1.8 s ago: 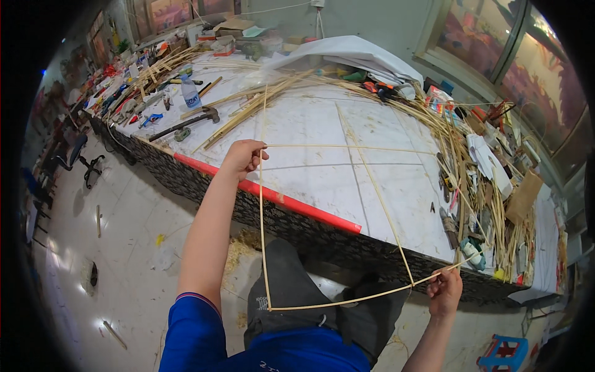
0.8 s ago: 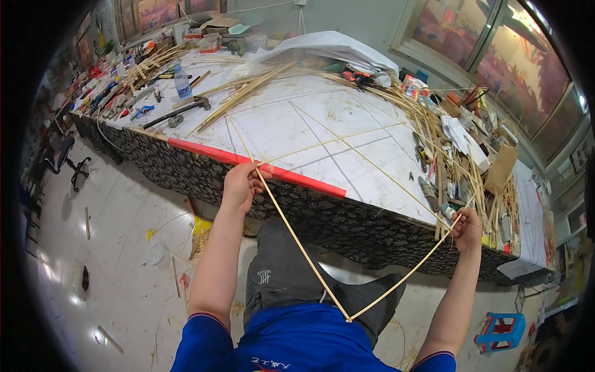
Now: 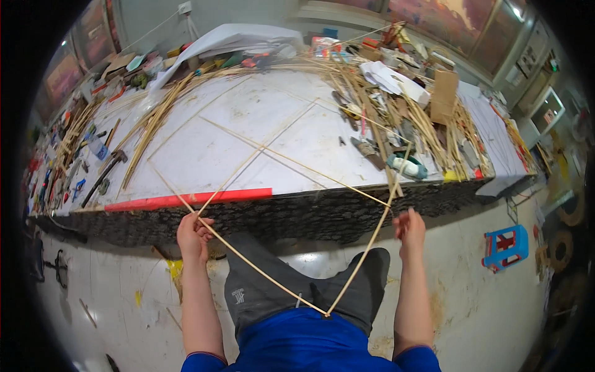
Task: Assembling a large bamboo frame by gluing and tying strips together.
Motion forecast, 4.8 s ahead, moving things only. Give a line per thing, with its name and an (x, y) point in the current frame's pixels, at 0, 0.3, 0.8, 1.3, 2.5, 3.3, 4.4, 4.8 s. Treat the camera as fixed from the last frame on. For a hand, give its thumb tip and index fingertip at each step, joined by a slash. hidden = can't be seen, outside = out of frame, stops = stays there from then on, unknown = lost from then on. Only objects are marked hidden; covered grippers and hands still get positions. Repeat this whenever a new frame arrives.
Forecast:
bamboo grid frame: (262, 148) (263, 148) (276, 144) (283, 134) (313, 133) (319, 133) (186, 179) (203, 153)
left hand: (193, 212)/(199, 213) (198, 217)/(204, 219) (183, 136)/(179, 135) (203, 121)/(203, 113) (215, 143)/(206, 136) (206, 143)/(204, 140) (129, 284)/(129, 282) (157, 273)/(156, 272)
right hand: (410, 209)/(399, 218) (373, 263)/(360, 268) (388, 265)/(385, 264) (413, 255)/(412, 254) (475, 219)/(473, 218) (478, 212)/(474, 211) (290, 92)/(290, 85) (336, 164)/(342, 175)

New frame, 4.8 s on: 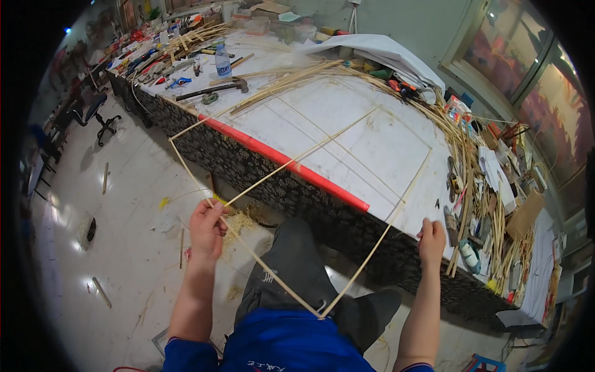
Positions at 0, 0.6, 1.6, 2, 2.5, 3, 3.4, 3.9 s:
bamboo grid frame: (332, 139) (363, 167) (373, 160) stops
left hand: (218, 205)/(218, 204) (301, 262)/(303, 262) (324, 265)/(327, 261) (328, 262)/(332, 260) (329, 264)/(333, 267) stops
right hand: (425, 218)/(423, 230) (421, 254)/(420, 254) (435, 233)/(440, 237) (352, 256)/(356, 254) (344, 247)/(346, 246) stops

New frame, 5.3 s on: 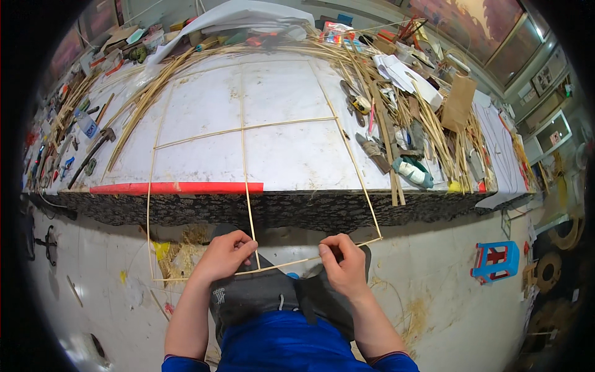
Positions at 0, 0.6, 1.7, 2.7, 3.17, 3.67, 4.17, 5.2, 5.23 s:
left hand: (254, 244)/(250, 248) (267, 245)/(261, 253) (270, 286)/(262, 285) (337, 294)/(334, 287) (344, 291)/(339, 286) (353, 290)/(357, 274) (412, 307)/(436, 281) (435, 268)/(447, 250) (433, 266)/(444, 250)
right hand: (323, 247)/(324, 245) (300, 263)/(300, 255) (347, 257)/(353, 248) (517, 343)/(528, 343) (482, 295)/(491, 298) (385, 264)/(378, 258) (407, 269)/(389, 243) (417, 291)/(405, 268) (412, 291)/(400, 274)

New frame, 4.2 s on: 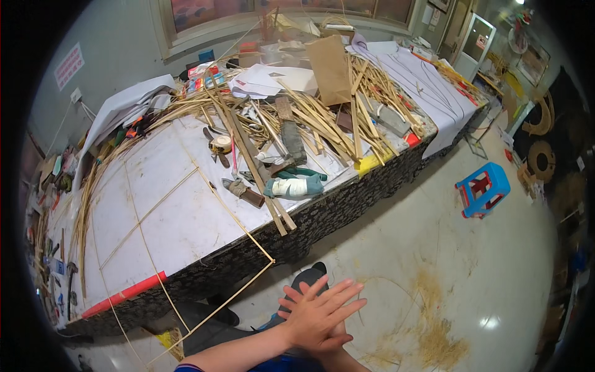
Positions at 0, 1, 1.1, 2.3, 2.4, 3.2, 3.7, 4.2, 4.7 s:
thin tying string: hidden hidden hidden (353, 168) (351, 168) (368, 183) (389, 167) (358, 133) (354, 141)
left hand: (348, 336)/(364, 300) (354, 287)/(362, 260) (350, 287)/(356, 262) (313, 332)/(310, 328) (312, 332)/(310, 328) (312, 335)/(309, 331) (315, 322)/(313, 321) (355, 279)/(353, 276) (376, 255)/(373, 253)
right hand: (328, 296)/(296, 275) (357, 310)/(334, 290) (351, 312)/(332, 297) (353, 171)/(358, 172) (349, 170)/(355, 170) (371, 187)/(371, 191) (391, 165)/(392, 168) (365, 137)/(362, 135) (360, 140)/(358, 142)

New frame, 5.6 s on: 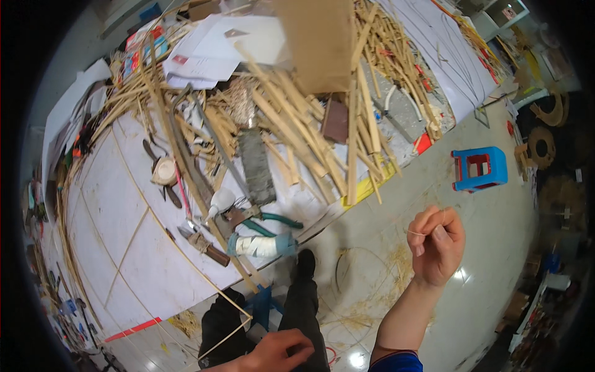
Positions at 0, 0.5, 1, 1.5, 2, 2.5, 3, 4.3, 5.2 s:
bamboo grid frame: (118, 269) (118, 269) (118, 269) (118, 269) (118, 269) (118, 269) (118, 269) (119, 245) (118, 251)
thin tying string: (420, 233) (305, 342) outside outside outside outside outside (195, 338) (198, 340)
left hand: (313, 352)/(313, 348) outside outside outside outside outside outside (188, 348)/(188, 344) (192, 346)/(195, 343)
right hand: (439, 226)/(429, 228) (320, 350)/(319, 341) outside outside outside outside outside (207, 331)/(201, 323) (203, 342)/(194, 335)

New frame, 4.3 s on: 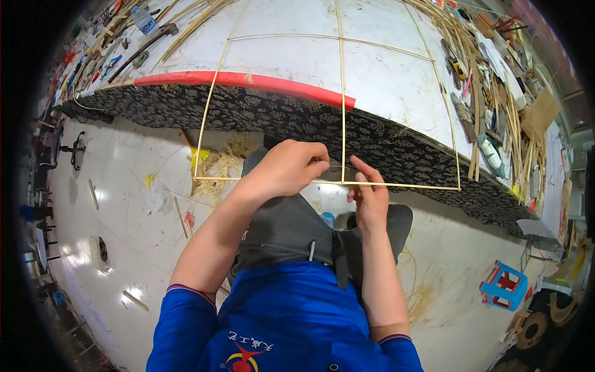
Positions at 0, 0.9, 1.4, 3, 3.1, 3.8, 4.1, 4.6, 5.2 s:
bamboo grid frame: (340, 38) (341, 38) (342, 38) (341, 38) (341, 37) (345, 73) (344, 74) (345, 69) (342, 37)
thin tying string: (338, 166) (337, 172) (336, 176) (336, 172) (337, 172) (342, 193) (341, 194) (344, 191) (345, 184)
left hand: (325, 165)/(321, 163) (329, 169)/(321, 173) (327, 171)/(320, 179) (319, 197)/(322, 196) (319, 196)/(322, 195) (338, 189)/(340, 191) (338, 191)/(340, 192) (336, 187)/(336, 189) (339, 186)/(338, 186)
right hand: (359, 174)/(356, 162) (339, 180)/(332, 165) (335, 174)/(330, 163) (338, 183)/(328, 179) (338, 183)/(328, 179) (330, 193)/(323, 205) (329, 198)/(323, 207) (353, 201)/(354, 189) (366, 177)/(357, 180)

